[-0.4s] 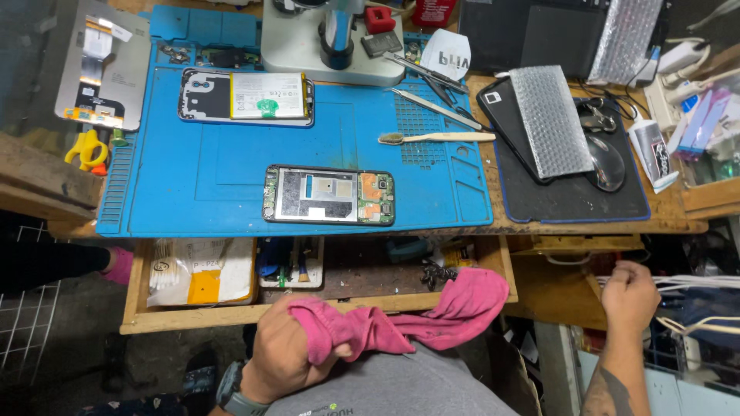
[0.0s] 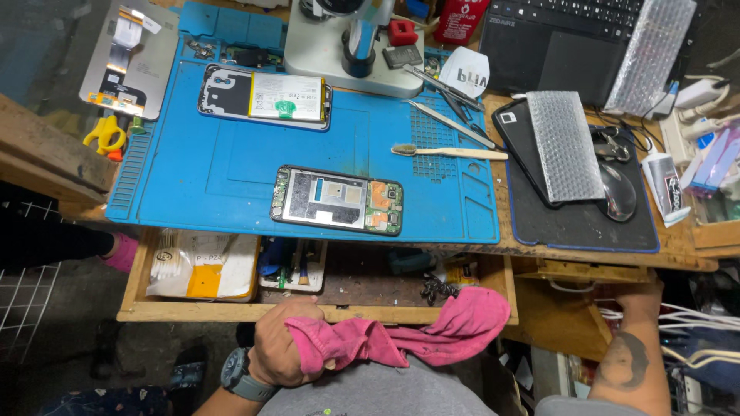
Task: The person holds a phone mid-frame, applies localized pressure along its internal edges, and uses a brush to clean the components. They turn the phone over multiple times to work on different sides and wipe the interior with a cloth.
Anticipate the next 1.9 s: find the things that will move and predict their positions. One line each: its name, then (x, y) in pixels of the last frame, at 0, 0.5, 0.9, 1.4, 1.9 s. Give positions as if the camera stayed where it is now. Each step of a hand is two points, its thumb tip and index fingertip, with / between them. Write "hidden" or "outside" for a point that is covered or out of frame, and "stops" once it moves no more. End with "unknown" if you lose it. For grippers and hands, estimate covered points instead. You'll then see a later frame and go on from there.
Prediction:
pink cloth: (384, 341) (388, 338) (391, 338) (391, 338) (402, 327)
left hand: (335, 350)/(325, 333) (339, 346)/(330, 329) (340, 345)/(333, 332) (341, 347)/(336, 333) (342, 326)/(368, 306)
right hand: (603, 261)/(621, 244) (606, 235)/(629, 226) (610, 226)/(634, 220) (618, 219)/(644, 216) (650, 283)/(684, 284)

